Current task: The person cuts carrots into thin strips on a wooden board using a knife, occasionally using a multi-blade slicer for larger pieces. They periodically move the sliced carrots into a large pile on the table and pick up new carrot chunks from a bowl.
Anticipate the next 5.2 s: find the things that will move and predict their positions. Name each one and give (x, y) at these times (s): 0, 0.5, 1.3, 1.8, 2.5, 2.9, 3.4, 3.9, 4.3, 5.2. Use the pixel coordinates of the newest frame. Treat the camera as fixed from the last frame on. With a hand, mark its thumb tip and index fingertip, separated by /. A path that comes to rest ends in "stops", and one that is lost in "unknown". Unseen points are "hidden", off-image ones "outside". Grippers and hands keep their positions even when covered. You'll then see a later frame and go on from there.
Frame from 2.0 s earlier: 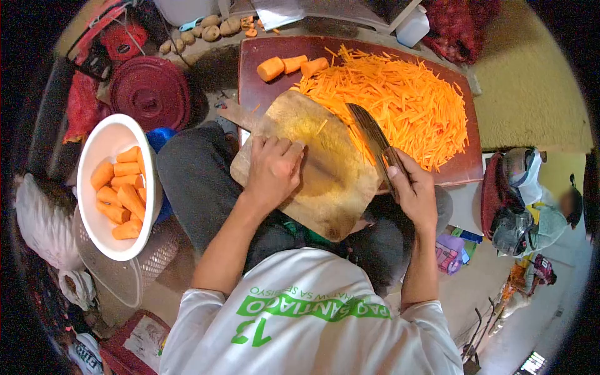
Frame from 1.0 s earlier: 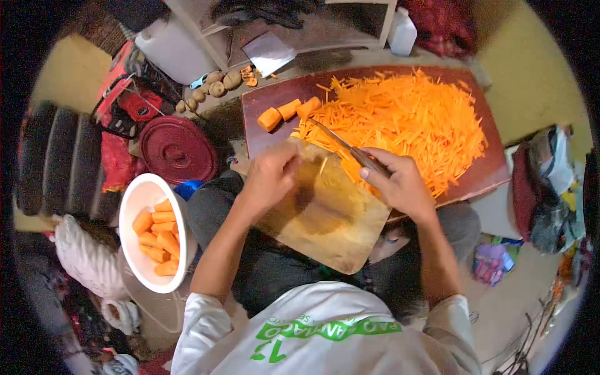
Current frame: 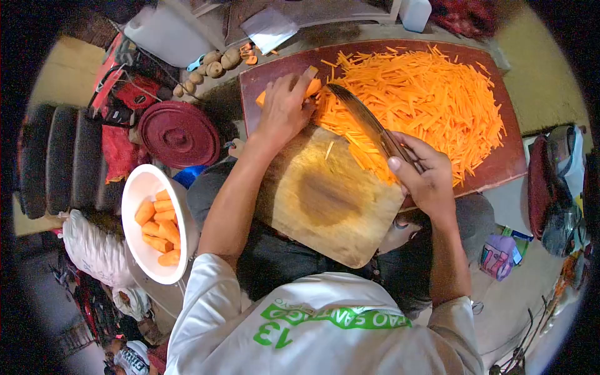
kitchen knife with wooden handle: (373, 128) (347, 147) (321, 173) (322, 176) (329, 178) (325, 177) (313, 186) (320, 186) (315, 184) (323, 185)
peeled carrot chunk: (310, 87) (309, 169) (314, 172) (313, 170) (313, 171) (313, 171) (305, 180) (310, 173) stops
left hand: (309, 102)/(311, 68) (311, 179)/(307, 155) (313, 191)/(310, 176) (315, 196)/(314, 178) (312, 190)/(311, 177) (310, 192)/(309, 178) (307, 199)/(311, 178) (307, 199)/(311, 178) (303, 198)/(308, 177) (305, 191)/(307, 178)
right hand: (388, 160)/(389, 138) (369, 177)/(364, 153) (347, 216)/(347, 179) (344, 216)/(344, 181) (348, 209)/(345, 183) (348, 214)/(345, 186) (334, 232)/(333, 197) (343, 227)/(340, 190) (336, 220)/(331, 187) (344, 223)/(342, 192)

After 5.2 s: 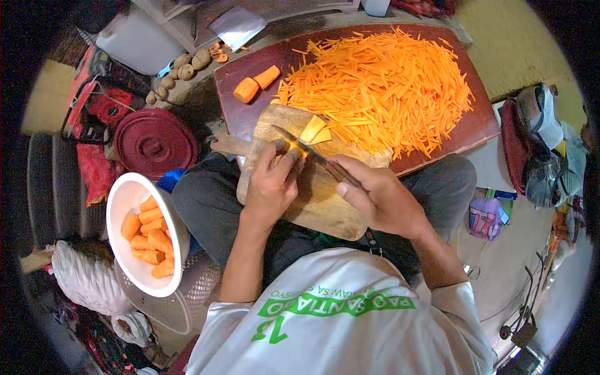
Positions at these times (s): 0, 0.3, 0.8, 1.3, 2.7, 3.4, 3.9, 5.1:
kitchen knife with wooden handle: (313, 156) (310, 161) (317, 156) (310, 165) (303, 157) (300, 161) (310, 158) (351, 121)
peeled carrot chunk: (294, 150) (293, 152) (295, 150) (292, 153) (286, 155) (285, 157) (292, 154) (306, 116)
left hand: (295, 168)/(295, 154) (288, 175)/(296, 154) (283, 174)/(294, 151) (284, 179)/(295, 156) (279, 173)/(285, 153) (280, 180)/(284, 156) (285, 169)/(291, 153) (302, 129)/(293, 110)
right hand: (340, 188)/(333, 161) (336, 195)/(331, 166) (340, 187)/(332, 166) (331, 194)/(326, 168) (327, 184)/(319, 167) (321, 189)/(316, 169) (328, 182)/(323, 165) (364, 144)/(356, 131)

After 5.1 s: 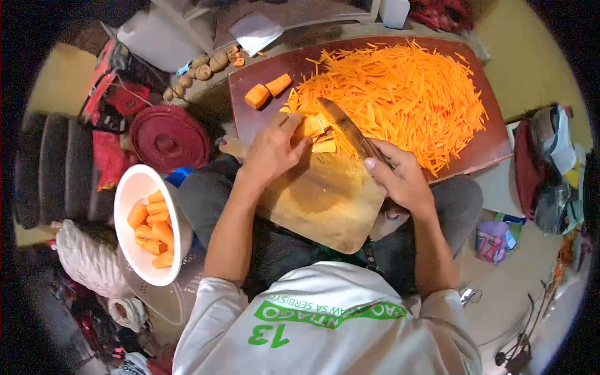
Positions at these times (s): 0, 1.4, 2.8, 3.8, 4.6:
kitchen knife with wooden handle: (353, 135) (347, 141) (369, 189) (375, 183) (352, 203)
small stack of carrot slices: hidden hidden hidden (317, 168) (328, 185)
left hand: (307, 139)/(299, 119) (317, 144)/(313, 122) (310, 153)/(301, 144) (312, 176)/(311, 169) (310, 192)/(317, 179)
right hand: (364, 159)/(358, 145) (361, 162)/(354, 145) (377, 214)/(377, 191) (383, 210)/(381, 196) (368, 234)/(365, 211)

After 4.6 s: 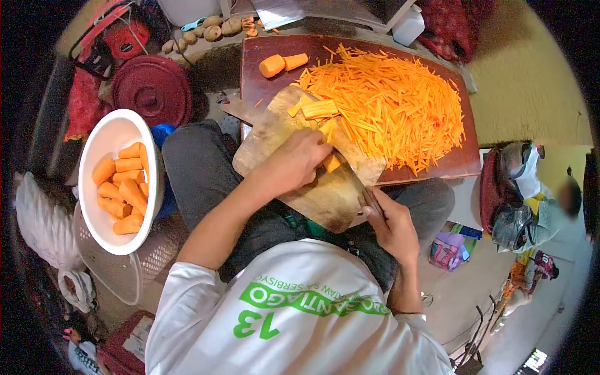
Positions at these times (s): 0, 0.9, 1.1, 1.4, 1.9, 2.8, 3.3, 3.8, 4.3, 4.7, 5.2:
kitchen knife with wooden handle: (354, 181) (353, 158) (350, 172) (346, 190) (333, 171) (335, 176) (335, 183) (330, 168) (332, 166) (331, 164) (337, 173)
small stack of carrot slices: (330, 162) (326, 172) (326, 170) (328, 170) (327, 166) (329, 170) (330, 172) (327, 171) (327, 171) (327, 172) (326, 176)
left hand: (311, 166)/(320, 155) (312, 182)/(326, 162) (311, 184)/(324, 168) (318, 184)/(322, 174) (321, 185)/(322, 176) (321, 186)/(326, 175) (321, 187)/(325, 177) (321, 186)/(325, 174) stops
right hand: (366, 211)/(365, 190) (358, 177)/(359, 159) (363, 204)/(365, 184) (357, 225)/(361, 203) (343, 199)/(346, 173) (346, 206)/(348, 182) (345, 207)/(347, 192) (342, 195)/(342, 179) (345, 194)/(345, 182) (343, 191)/(342, 175) (350, 199)/(348, 188)

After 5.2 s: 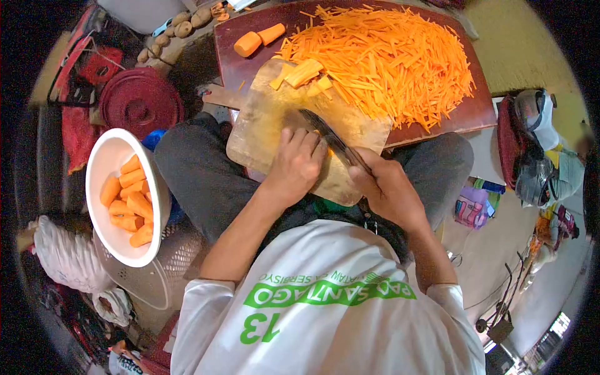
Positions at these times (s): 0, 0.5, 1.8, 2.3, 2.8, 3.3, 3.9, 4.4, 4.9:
kitchen knife with wooden handle: (336, 142) (333, 143) (349, 140) (403, 83) (388, 125) (388, 128) (373, 147) (377, 146) (361, 154)
small stack of carrot slices: (325, 147) (325, 149) hidden (393, 91) hidden hidden hidden hidden hidden
small stack of carrot slices: hidden hidden (320, 86) (320, 86) (320, 86) (320, 86) (320, 86) (324, 88) (317, 141)
left hand: (320, 160)/(320, 145) (318, 160)/(319, 145) (295, 137)/(299, 129) (307, 138)/(312, 131) (372, 109)/(376, 78) (345, 86)/(340, 64) (301, 75)/(314, 63) (315, 100)/(325, 83) (311, 158)/(319, 141)
right hand: (354, 169)/(352, 157) (352, 169)/(348, 157) (371, 166)/(367, 155) (415, 114)/(416, 102) (395, 160)/(392, 133) (400, 169)/(400, 142) (386, 186)/(391, 161) (383, 183)/(385, 159) (376, 187)/(372, 165)

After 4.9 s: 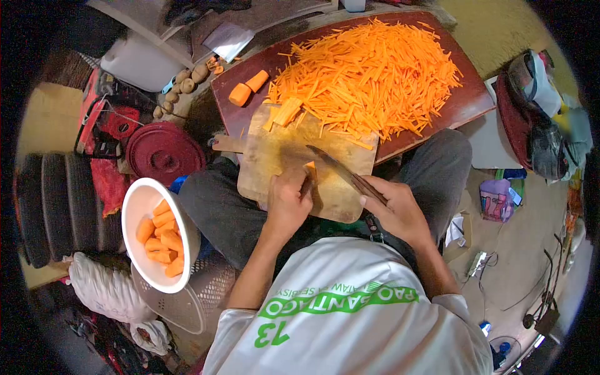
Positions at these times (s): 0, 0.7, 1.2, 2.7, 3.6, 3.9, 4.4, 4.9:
kitchen knife with wooden handle: (345, 173) (329, 184) (325, 181) (316, 177) (318, 179) (311, 176) (319, 177) (353, 147)
small stack of carrot slices: (309, 169) (312, 173) (313, 171) (312, 171) (312, 170) (311, 169) (306, 173) (351, 138)
left hand: (305, 185)/(309, 169) (310, 193)/(312, 175) (312, 196)/(314, 176) (307, 199)/(306, 173) (302, 189)/(300, 175) (302, 190)/(300, 176) (299, 190)/(297, 178) (295, 181)/(293, 177)
right hand: (363, 200)/(359, 181) (353, 212)/(351, 188) (348, 207)/(344, 188) (335, 203)/(335, 185) (338, 203)/(335, 189) (333, 198)/(329, 184) (341, 196)/(333, 181) (371, 165)/(366, 150)

